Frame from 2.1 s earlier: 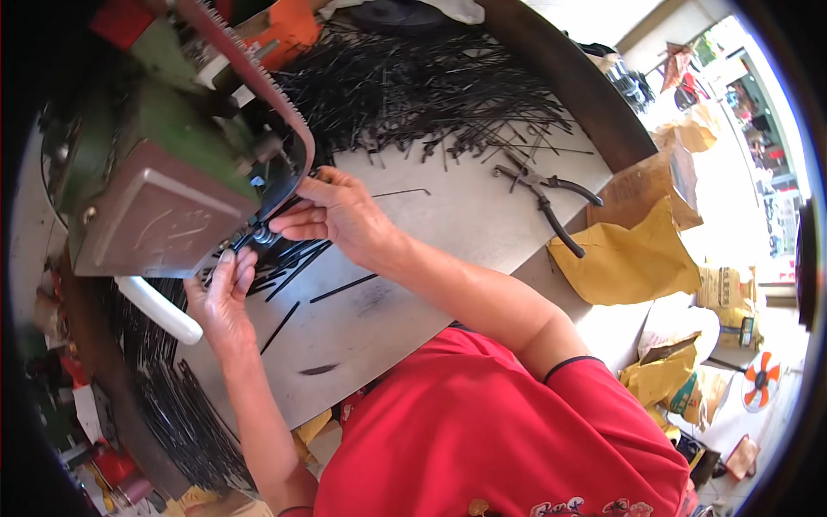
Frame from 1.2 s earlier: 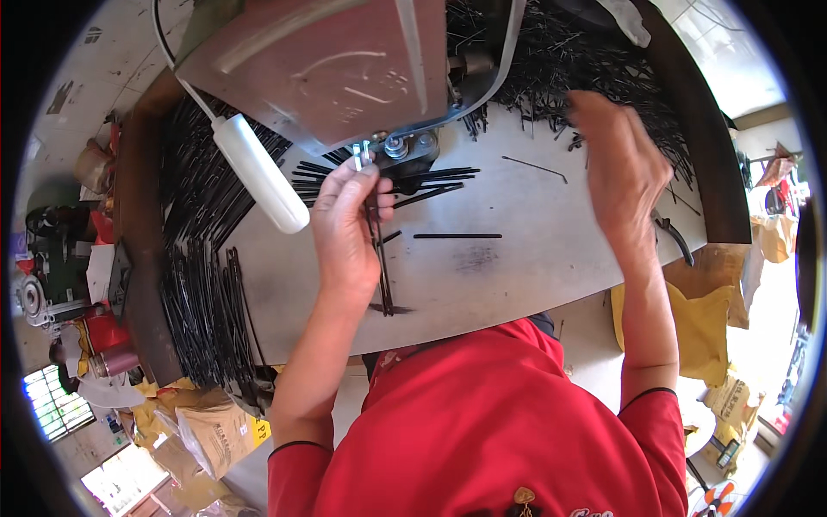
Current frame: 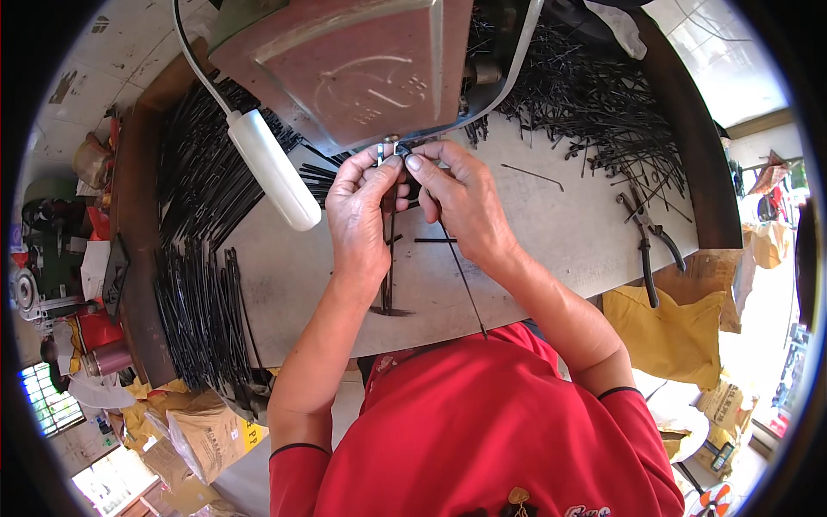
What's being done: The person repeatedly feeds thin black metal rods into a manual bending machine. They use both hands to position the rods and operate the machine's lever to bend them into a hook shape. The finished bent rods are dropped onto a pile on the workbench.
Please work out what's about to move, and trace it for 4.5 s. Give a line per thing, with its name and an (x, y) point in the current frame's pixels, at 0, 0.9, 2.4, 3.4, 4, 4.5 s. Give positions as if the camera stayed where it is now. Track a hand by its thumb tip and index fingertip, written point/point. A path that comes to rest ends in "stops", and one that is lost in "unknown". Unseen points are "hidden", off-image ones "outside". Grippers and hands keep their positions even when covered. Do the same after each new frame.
folding black metal rib: (389, 239) (386, 241) (423, 244) (424, 238) (410, 246) (399, 276)
long thin black wire: (452, 248) (461, 245) (474, 237) (459, 234) (466, 239) (470, 257)
left hand: (393, 159)/(389, 150) (393, 159)/(389, 151) (409, 170)/(387, 182) (399, 165)/(381, 173) (399, 161)/(377, 174) (389, 192)/(367, 195)
right hand: (419, 160)/(411, 167) (416, 158)/(411, 169) (429, 171)/(418, 181) (419, 166)/(405, 174) (423, 168)/(416, 185) (420, 188)/(404, 198)

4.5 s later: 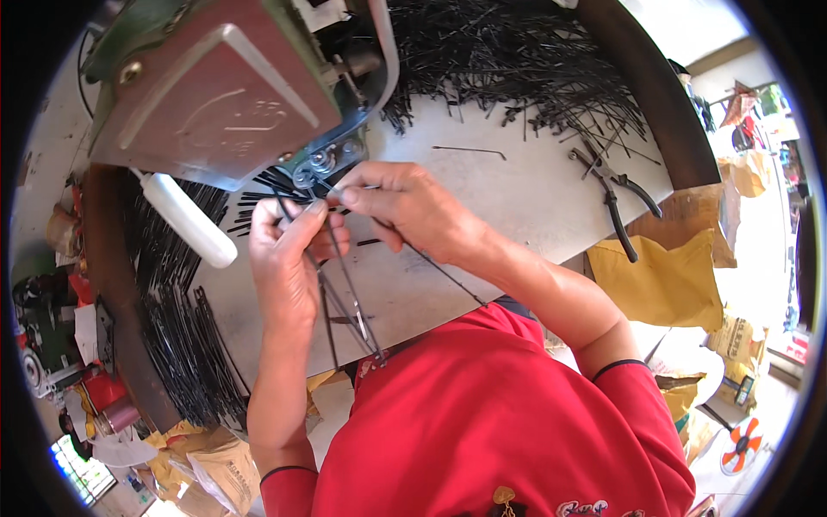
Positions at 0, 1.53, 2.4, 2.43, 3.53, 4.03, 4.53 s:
short black metal rod: hidden (318, 193) (317, 193) (317, 192) (361, 216) (459, 195) (414, 228)
short hooked wire: (470, 150) (350, 170) (345, 170) (345, 170) (369, 208) (423, 220) hidden
left hand: (317, 204)/(298, 212) (316, 178)/(312, 161) (317, 178)/(316, 161) (317, 179)/(316, 161) (344, 201)/(338, 201) (266, 222)/(262, 207) (216, 212)/(212, 203)
right hand: (346, 193)/(336, 205) (364, 184)/(360, 168) (367, 187)/(354, 170) (368, 188)/(355, 171) (382, 214)/(373, 189) (443, 192)/(437, 156) (401, 240)/(403, 230)

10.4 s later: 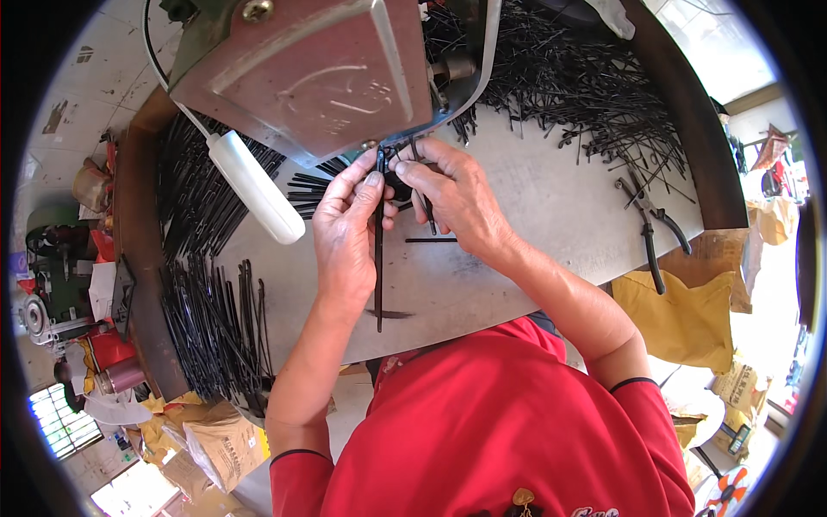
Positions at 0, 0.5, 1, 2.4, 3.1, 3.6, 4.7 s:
short black metal rod: (424, 186) (421, 186) (431, 181) (441, 143) (441, 141) (428, 135) (388, 248)
folding black metal rib: (379, 240) (382, 241) (360, 246) (337, 179) (340, 165) (355, 153) (376, 243)
left hand: (375, 178)/(374, 156) (377, 178)/(375, 155) (368, 175)/(368, 171) (341, 171)/(327, 170) (340, 166)/(328, 166) (306, 167)/(317, 159) (376, 170)/(373, 163)
right hand: (405, 165)/(401, 175) (405, 167)/(401, 177) (408, 162)/(404, 174) (454, 135)/(440, 136) (452, 127)/(435, 136) (452, 126)/(434, 135) (424, 205)/(434, 195)

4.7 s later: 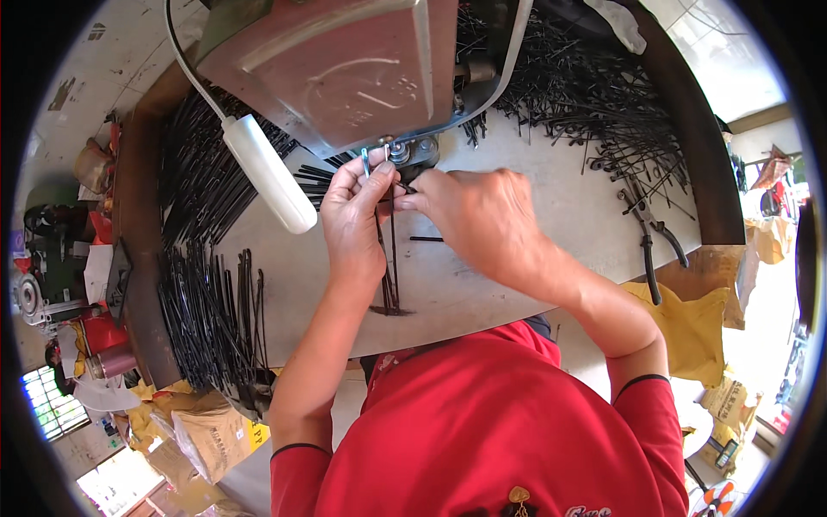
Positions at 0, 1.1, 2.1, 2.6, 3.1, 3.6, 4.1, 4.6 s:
short black metal rod: (393, 246) (390, 232) (389, 237) (414, 249) (428, 246) (429, 239) stops
folding black metal rib: (381, 239) (380, 239) (379, 243) (398, 255) (410, 252) (411, 245) stops
long thin black wire: (420, 196) (450, 245) (468, 241) (468, 248) (474, 248) (474, 243) (463, 240) (464, 241)
left hand: (385, 167)/(383, 159) (391, 158)/(387, 150) (390, 160)/(387, 152) (401, 185)/(388, 186) (404, 179)/(386, 184) (404, 176)/(384, 181) (400, 165)/(381, 172) (399, 161)/(376, 173)
right hand: (432, 205)/(442, 195) (411, 158)/(407, 165) (411, 153)/(405, 161) (428, 179)/(418, 184) (432, 180)/(414, 180) (428, 177)/(414, 181) (422, 169)/(408, 172) (419, 167)/(407, 175)

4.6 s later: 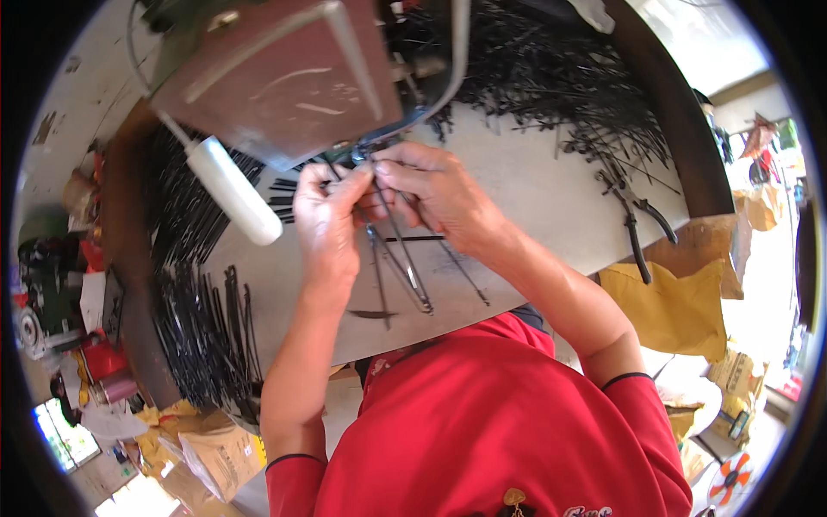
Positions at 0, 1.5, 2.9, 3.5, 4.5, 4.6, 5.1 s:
short black metal rod: (421, 238) (343, 229) (350, 203) (350, 189) (351, 187) (346, 186) (380, 210)
short hooked wire: hidden (411, 168) (369, 185) (380, 171) (381, 169) (379, 168) (394, 189)
left hand: (364, 166)/(343, 180) (342, 215)/(342, 197) (350, 193)/(355, 180) (353, 172)/(351, 157) (355, 172)/(357, 157) (356, 169)/(357, 156) (371, 180)/(372, 175)
right hand: (385, 169)/(375, 178) (438, 190)/(423, 174) (402, 198)/(386, 174) (393, 185)/(392, 170) (394, 183)/(391, 170) (393, 177)/(390, 170) (408, 195)/(399, 185)

